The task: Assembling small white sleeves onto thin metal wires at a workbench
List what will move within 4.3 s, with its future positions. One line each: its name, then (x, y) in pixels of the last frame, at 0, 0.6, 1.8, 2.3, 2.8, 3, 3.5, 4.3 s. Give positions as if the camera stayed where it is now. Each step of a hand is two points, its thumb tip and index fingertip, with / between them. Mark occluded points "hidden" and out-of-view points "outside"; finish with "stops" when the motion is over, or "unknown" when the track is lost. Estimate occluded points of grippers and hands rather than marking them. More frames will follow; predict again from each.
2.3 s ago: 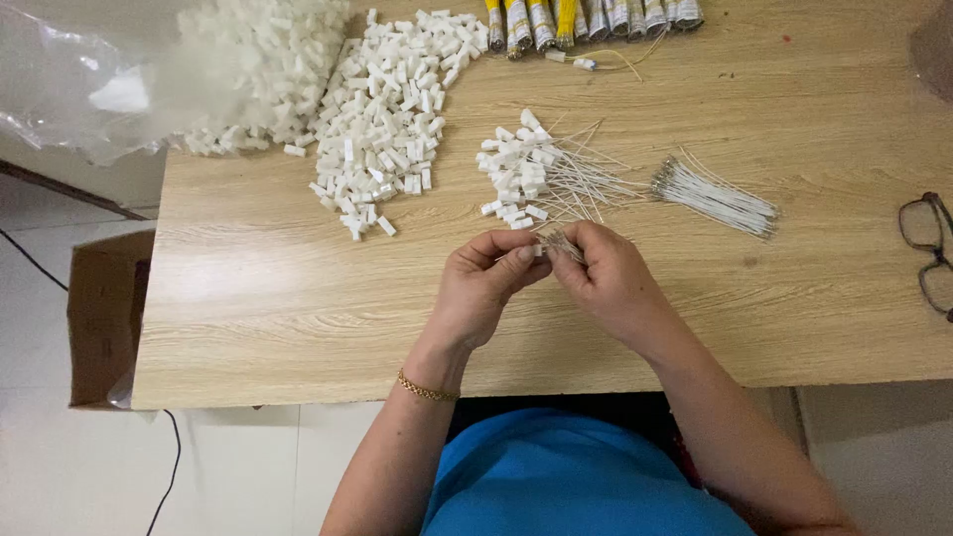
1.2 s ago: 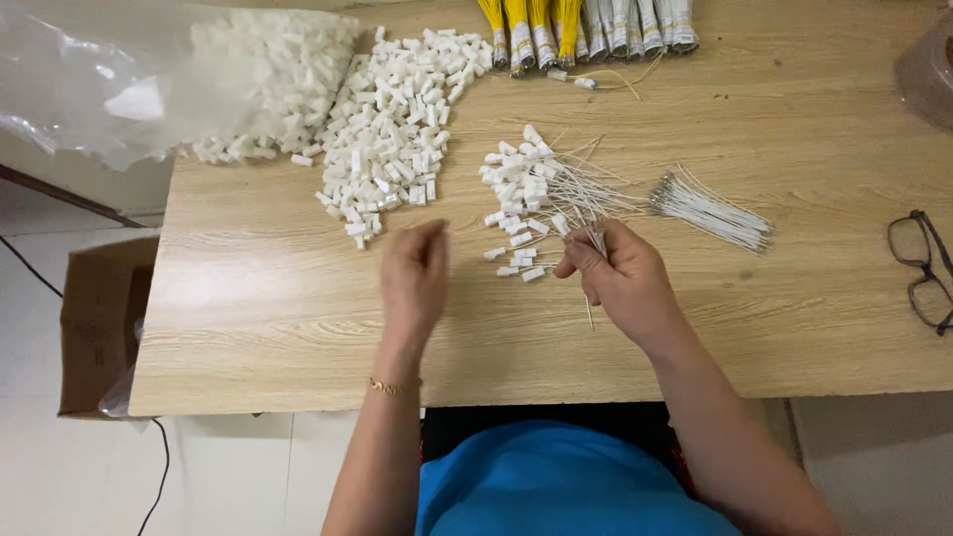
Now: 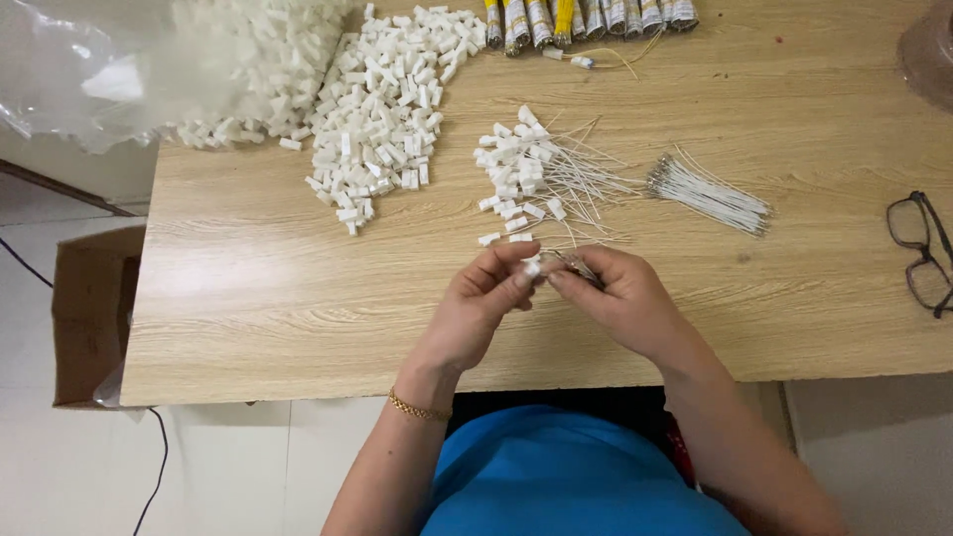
small bunch of thin white wires: (578, 266) (572, 259) (563, 260) (560, 231) (587, 204) (581, 232) (581, 244) (568, 247)
small white plastic sleeve: (532, 268) (523, 243) (521, 250) hidden hidden hidden hidden hidden
left hand: (528, 275)/(533, 248) (518, 249)/(513, 236) (525, 256)/(515, 241) (509, 221)/(485, 195) (444, 194)/(423, 185) (444, 197)/(431, 192) (448, 221)/(439, 212) (524, 252)/(529, 248)
right hand: (550, 276)/(543, 274) (550, 264)/(556, 264) (548, 266)/(552, 257) (557, 230)/(545, 223) (581, 209)/(584, 200) (567, 234)/(564, 252) (555, 250)/(553, 243) (541, 254)/(544, 249)

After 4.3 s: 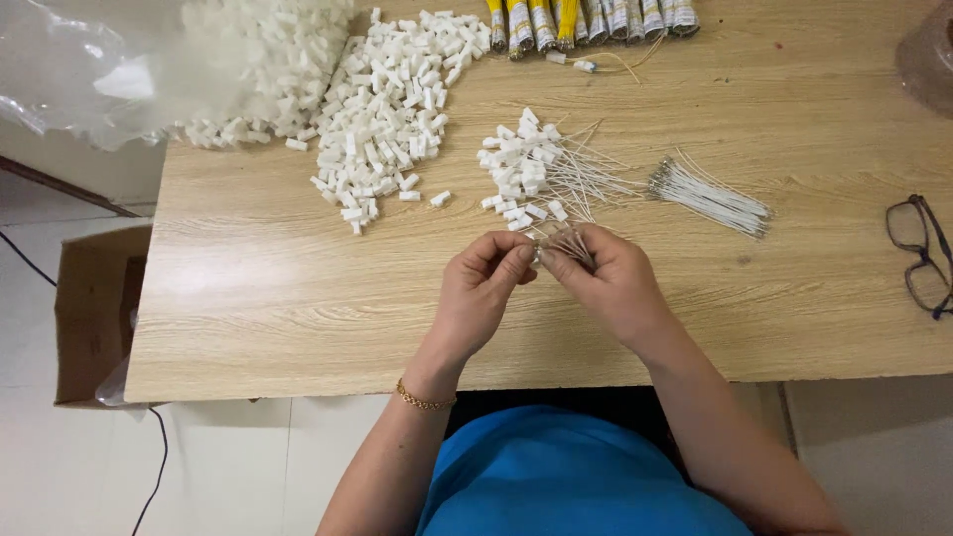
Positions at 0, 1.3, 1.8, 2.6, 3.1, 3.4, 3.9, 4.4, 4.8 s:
small bunch of thin white wires: (569, 244) (566, 258) (570, 255) (626, 199) (580, 237) (580, 248) (597, 230) (580, 248) (563, 257)
small white plastic sleeve: (439, 198) (439, 198) (439, 198) (491, 217) (528, 230) (538, 243) (541, 255) (523, 243) (518, 257)
left hand: (525, 250)/(530, 246) (514, 249)/(526, 240) (521, 250)/(529, 243) (451, 200)/(442, 179) (520, 239)/(525, 224) (529, 245)/(535, 235) (535, 247)/(540, 243) (510, 243)/(525, 231) (501, 250)/(513, 246)
right hand: (542, 251)/(545, 247) (555, 262)/(555, 255) (555, 259)/(557, 256) (614, 196)/(604, 212) (558, 237)/(556, 239) (557, 248)/(557, 254) (588, 229)/(580, 241) (560, 253)/(557, 254) (539, 265)/(547, 268)

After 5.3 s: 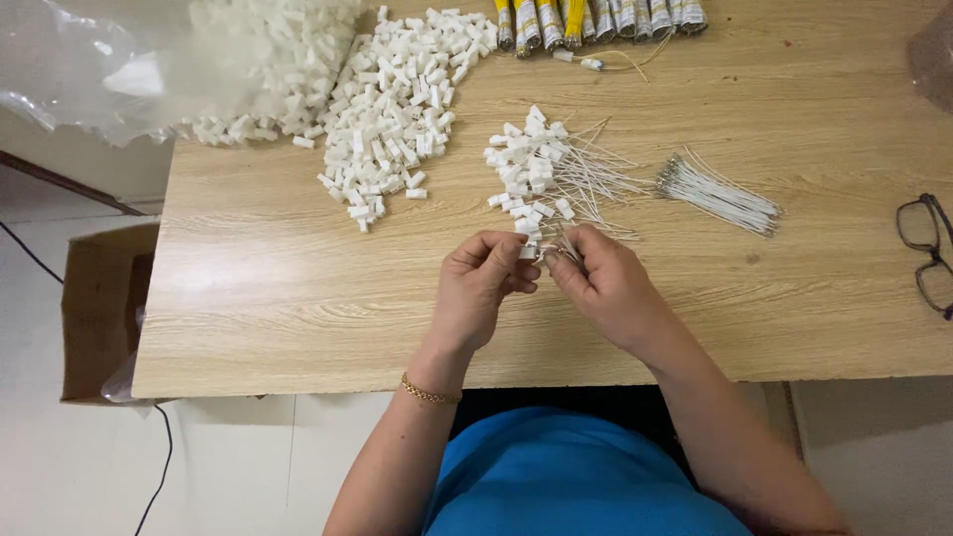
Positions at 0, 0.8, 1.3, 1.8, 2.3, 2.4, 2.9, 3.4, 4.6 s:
small bunch of thin white wires: (566, 249) (570, 197) (581, 215) (576, 238) (587, 235) (588, 235) (581, 244) (573, 251) (585, 211)
small white plastic sleeve: (415, 194) hidden hidden (541, 241) (546, 240) (542, 247) (521, 232) (533, 241) hidden
left hand: (513, 240)/(521, 242) (416, 203)/(422, 185) (478, 220)/(473, 202) (530, 231)/(536, 229) (537, 237)/(544, 232) (529, 237)/(540, 229) (504, 226)/(515, 219) (515, 229)/(523, 236) (425, 198)/(415, 189)
right hand: (552, 256)/(554, 255) (564, 201)/(560, 208) (570, 224)/(568, 237) (558, 243)/(556, 242) (556, 240)/(557, 233) (558, 240)/(560, 231) (558, 247)/(565, 237) (546, 249)/(545, 241) (581, 209)/(569, 208)

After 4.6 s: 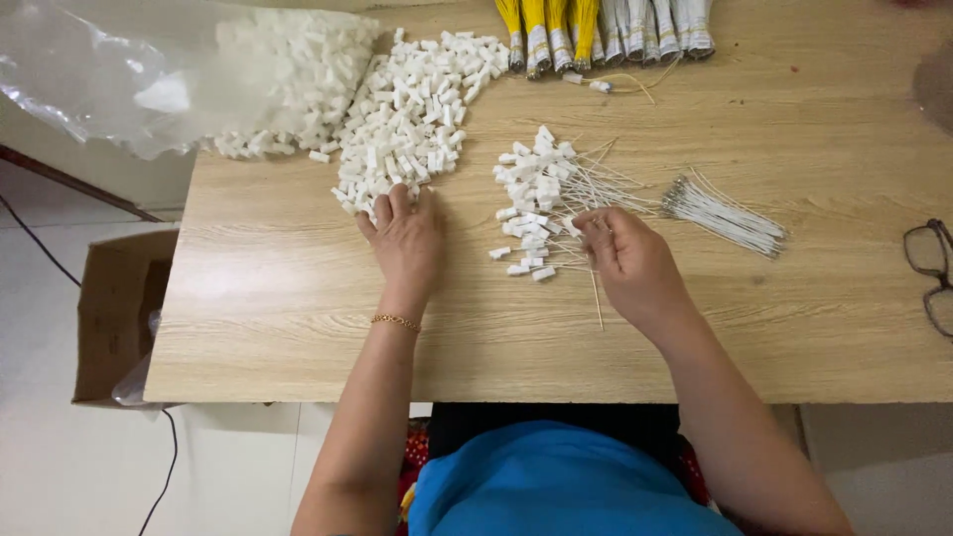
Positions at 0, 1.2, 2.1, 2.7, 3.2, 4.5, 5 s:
small bunch of thin white wires: (593, 231) (581, 264) (590, 271) (588, 278) (587, 267) (591, 235) (606, 256)
left hand: (437, 213)/(427, 204) (544, 260)/(550, 258) (524, 244)/(545, 258) (518, 243)/(539, 253) (520, 240)/(535, 250) (408, 220)/(404, 197) (506, 237)/(491, 204)
right hand: (589, 228)/(577, 227) (571, 268)/(568, 259) (565, 276)/(569, 267) (569, 279)/(571, 273) (568, 272)/(563, 263) (581, 240)/(586, 224) (572, 254)/(574, 249)

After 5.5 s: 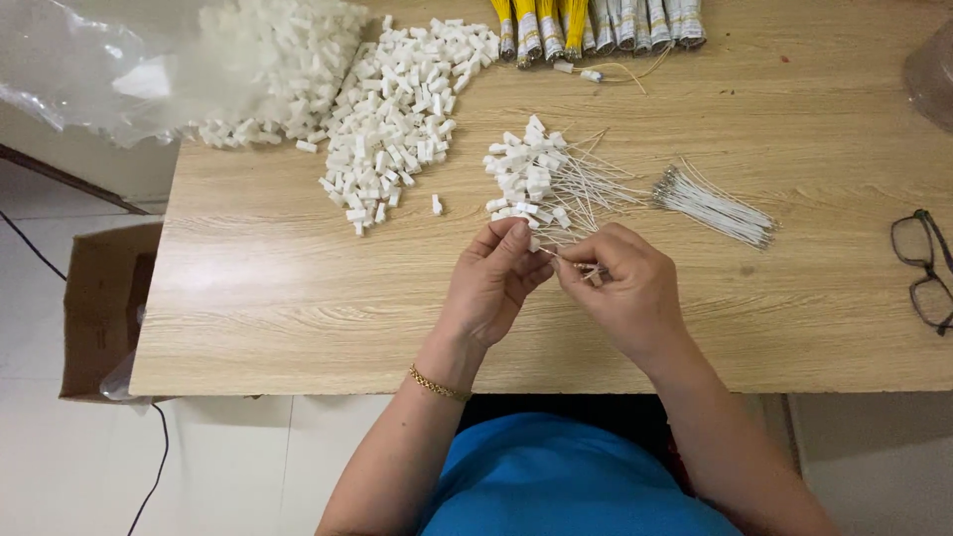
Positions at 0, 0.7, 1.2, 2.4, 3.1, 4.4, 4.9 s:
small bunch of thin white wires: (584, 268) (574, 271) (567, 264) (577, 231) (568, 233) (583, 243) (576, 250)
small white plastic sleeve: (436, 204) (436, 204) (436, 204) (436, 204) (464, 200) (462, 198) (492, 222)
left hand: (522, 229)/(526, 225) (532, 231)/(526, 232) (530, 228)/(527, 234) (460, 209)/(423, 172) (464, 206)/(460, 199) (475, 207)/(452, 201) (496, 231)/(498, 209)
right hand: (558, 261)/(562, 257) (556, 262)/(559, 266) (555, 255)/(557, 254) (569, 232)/(569, 246) (563, 239)/(564, 238) (571, 243)/(569, 241) (561, 248)/(558, 243)

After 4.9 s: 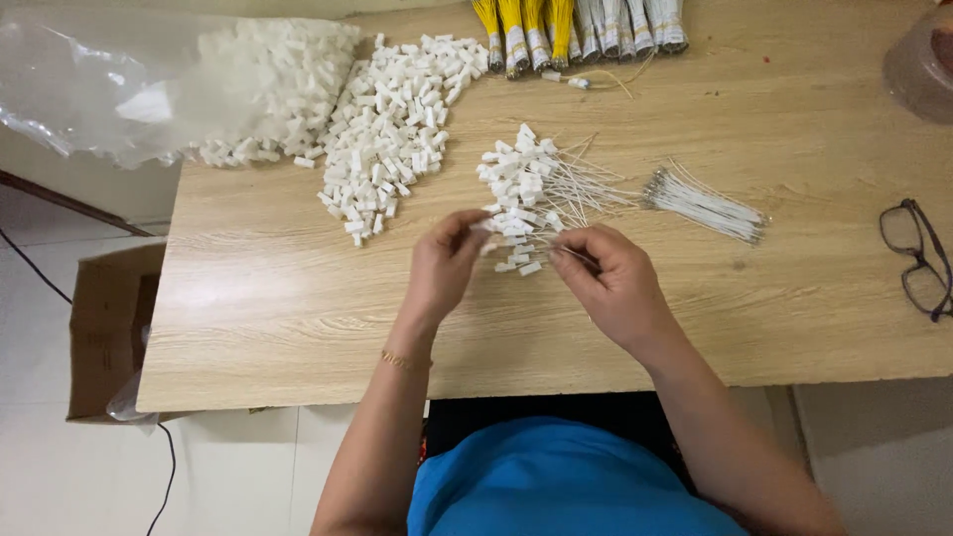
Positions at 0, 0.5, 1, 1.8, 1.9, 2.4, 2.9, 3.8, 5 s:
small bunch of thin white wires: (569, 252) (563, 263) (551, 265) (546, 255) (540, 253) (544, 217) (557, 248) (565, 251) (544, 250)
small white plastic sleeve: (484, 226) (503, 256) (514, 261) hidden hidden hidden hidden hidden hidden
small white plastic sleeve: hidden hidden hidden hidden hidden hidden (439, 241) (535, 259) (521, 253)
left hand: (492, 237)/(493, 216) (508, 264)/(512, 242) (515, 266)/(521, 247) (527, 259)/(530, 242) (519, 258)/(522, 242) (401, 238)/(377, 218) (442, 245)/(445, 232) (529, 250)/(536, 237) (509, 252)/(520, 238)
right hand: (555, 251)/(551, 246) (542, 266)/(545, 261) (538, 269)/(539, 264) (539, 259)/(542, 259) (533, 257)/(535, 258) (544, 225)/(540, 218) (545, 255)/(549, 250) (547, 255)/(548, 245) (540, 253)/(541, 260)

